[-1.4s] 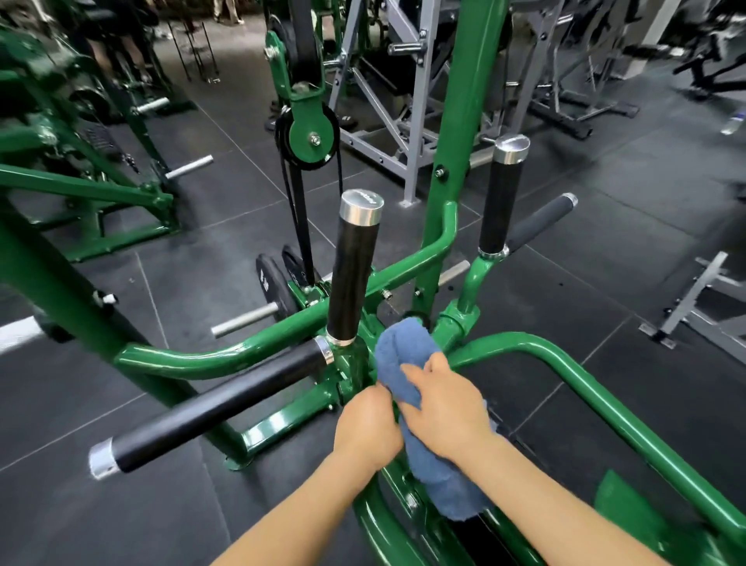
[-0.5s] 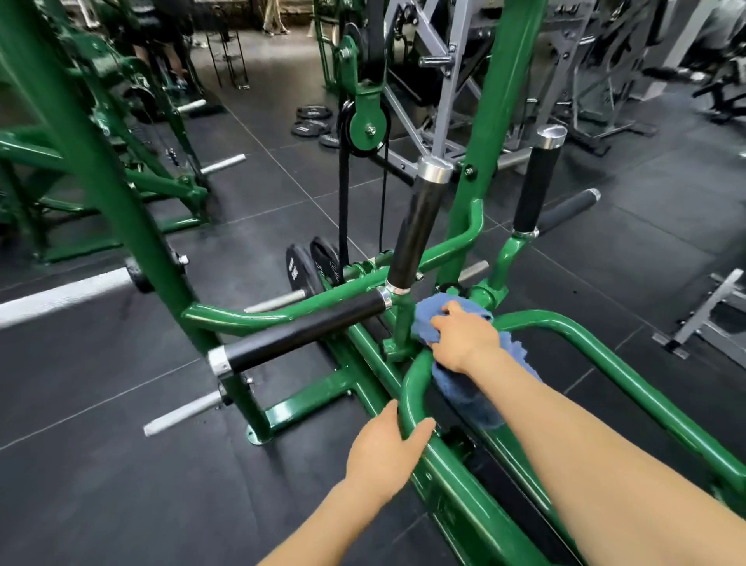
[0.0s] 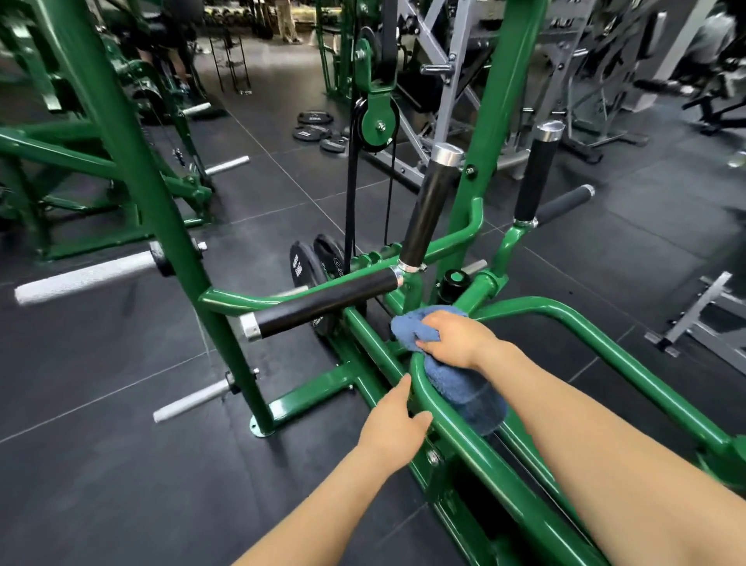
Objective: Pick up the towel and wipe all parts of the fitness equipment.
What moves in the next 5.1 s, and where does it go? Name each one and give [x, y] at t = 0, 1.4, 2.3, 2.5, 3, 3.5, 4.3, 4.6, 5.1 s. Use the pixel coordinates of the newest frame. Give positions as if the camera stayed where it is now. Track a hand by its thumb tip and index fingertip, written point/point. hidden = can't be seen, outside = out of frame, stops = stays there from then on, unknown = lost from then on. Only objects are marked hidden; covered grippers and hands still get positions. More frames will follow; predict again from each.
blue towel: [452, 371] [537, 438] [646, 546] [630, 541] [603, 560] outside outside outside outside
left hand: [427, 411]/[408, 372] [401, 411]/[429, 367] [472, 453]/[481, 412] [475, 449]/[479, 413] [495, 459]/[479, 421] [536, 526]/[543, 472] [563, 525]/[547, 481] stops
right hand: [423, 338]/[422, 348] [447, 445]/[460, 389] [503, 512]/[534, 447] [490, 491]/[525, 449] outside/[558, 497] outside/[568, 482] outside outside outside

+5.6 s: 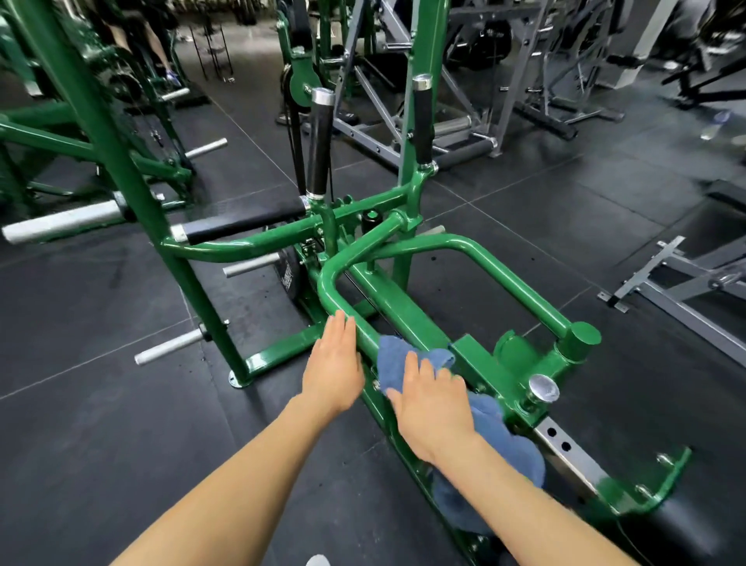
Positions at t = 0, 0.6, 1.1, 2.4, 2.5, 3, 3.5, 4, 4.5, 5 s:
blue towel: [476, 422] [404, 332] [364, 307] [362, 320] [398, 320] [494, 278] [630, 378] [586, 399] [589, 412] [599, 414]
left hand: [351, 350]/[349, 312] [324, 272]/[326, 275] [340, 254]/[338, 245] [358, 247]/[342, 236] [396, 274]/[376, 247] [470, 283]/[477, 270] [527, 387]/[512, 344] [495, 393]/[511, 383] [507, 398]/[524, 394] [514, 397]/[532, 383]
right hand: [389, 377]/[416, 341] [331, 291]/[346, 294] [371, 240]/[378, 256] [379, 262]/[381, 264] [426, 252]/[425, 264] [497, 232]/[490, 267] [596, 349]/[600, 332] [516, 363]/[531, 351] [512, 422]/[529, 388] [522, 367]/[532, 362]

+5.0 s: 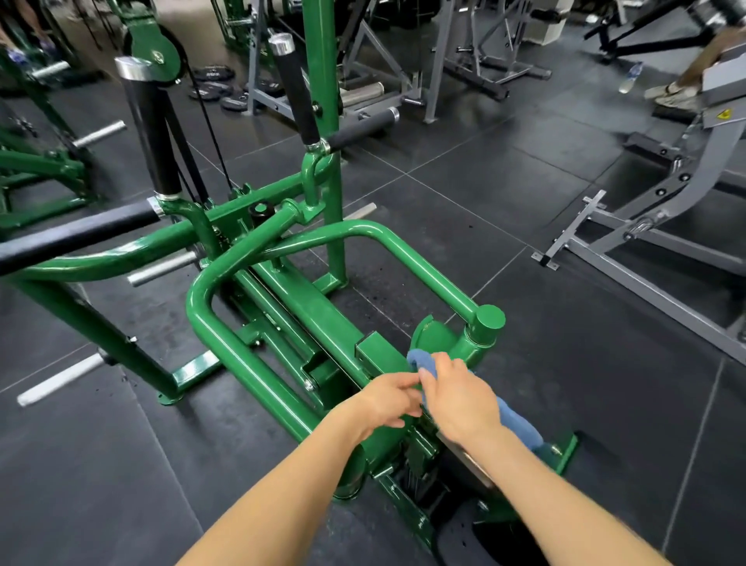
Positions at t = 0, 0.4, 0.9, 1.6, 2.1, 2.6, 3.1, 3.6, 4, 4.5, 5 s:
blue towel: [501, 411] [456, 355] [466, 382] [406, 378] [407, 356] [407, 358] [426, 361] [496, 392] [491, 356] [491, 394] [465, 411]
left hand: [414, 407]/[435, 386] [451, 380]/[445, 384] [446, 384]/[428, 401] [368, 380]/[365, 382] [370, 384]/[358, 364] [367, 392]/[373, 371] [382, 388]/[390, 375] [471, 395]/[442, 349] [467, 356]/[473, 338] [445, 416]/[452, 405] [389, 429]/[381, 427]
right hand: [425, 370]/[438, 361] [451, 353]/[462, 339] [457, 351]/[452, 337] [419, 382]/[404, 372] [380, 348]/[377, 352] [386, 348]/[373, 338] [433, 369]/[418, 357] [481, 328]/[470, 316] [482, 302]/[490, 318] [513, 389]/[521, 381] [469, 442]/[477, 406]

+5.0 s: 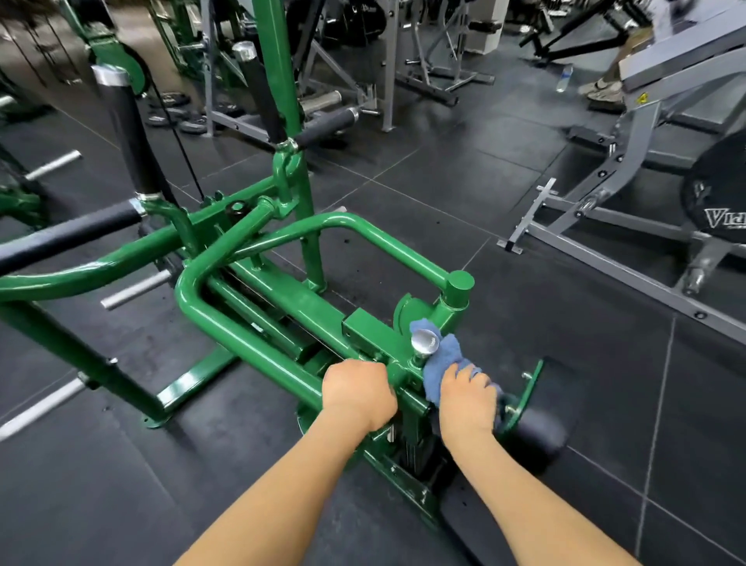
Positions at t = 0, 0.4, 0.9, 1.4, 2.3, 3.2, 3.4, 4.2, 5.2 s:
blue towel: [449, 364] [453, 366] [459, 371] [450, 363] [383, 287] [364, 366] [364, 354] [359, 351] [310, 310]
left hand: [382, 381]/[375, 384] [382, 377]/[375, 389] [386, 373]/[380, 384] [381, 378]/[381, 380] [367, 322]/[376, 283] [325, 341]/[331, 338] [325, 339]/[331, 336] [322, 339]/[330, 337] [244, 285]/[243, 264]
right hand: [456, 389]/[459, 359] [459, 403]/[471, 355] [445, 414]/[454, 369] [461, 406]/[459, 381] [387, 279]/[368, 296] [372, 408]/[376, 386] [382, 385]/[385, 352] [370, 381]/[370, 355] [318, 338]/[328, 307]

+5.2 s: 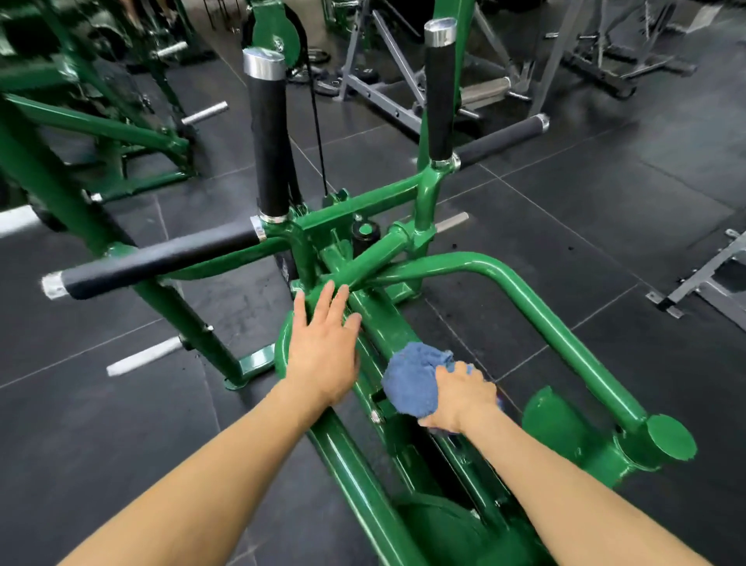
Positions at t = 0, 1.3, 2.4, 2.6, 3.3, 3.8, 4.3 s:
blue towel: [417, 378] [394, 355] [406, 395] [400, 416] [443, 431] [276, 557] outside
left hand: [352, 345]/[356, 312] [358, 353]/[357, 344] [359, 359]/[355, 365] [355, 353]/[351, 362] [306, 393]/[286, 350] [240, 495]/[327, 538] [314, 546]/[311, 540]
right hand: [421, 424]/[440, 378] [391, 389]/[400, 351] [417, 429]/[426, 393] [419, 441]/[418, 406] [437, 440]/[457, 429] [237, 562]/[253, 536] outside

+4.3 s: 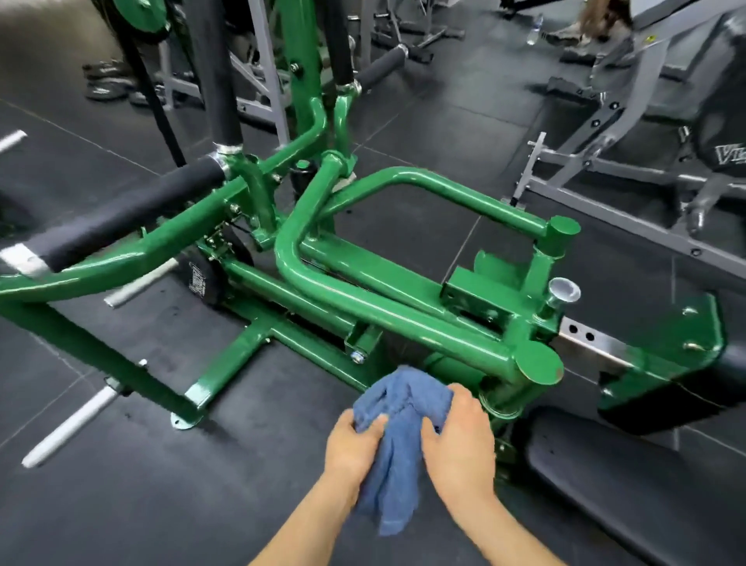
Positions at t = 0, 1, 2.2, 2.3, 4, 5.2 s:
blue towel: [400, 438] [413, 398] [440, 419] [441, 427] hidden [412, 474]
left hand: [382, 419]/[377, 419] [412, 377]/[412, 363] [398, 403]/[396, 416] [398, 415]/[394, 425] unknown
right hand: [424, 428]/[437, 400] [405, 380]/[440, 366] [410, 422]/[429, 387] [399, 470]/[424, 431] unknown

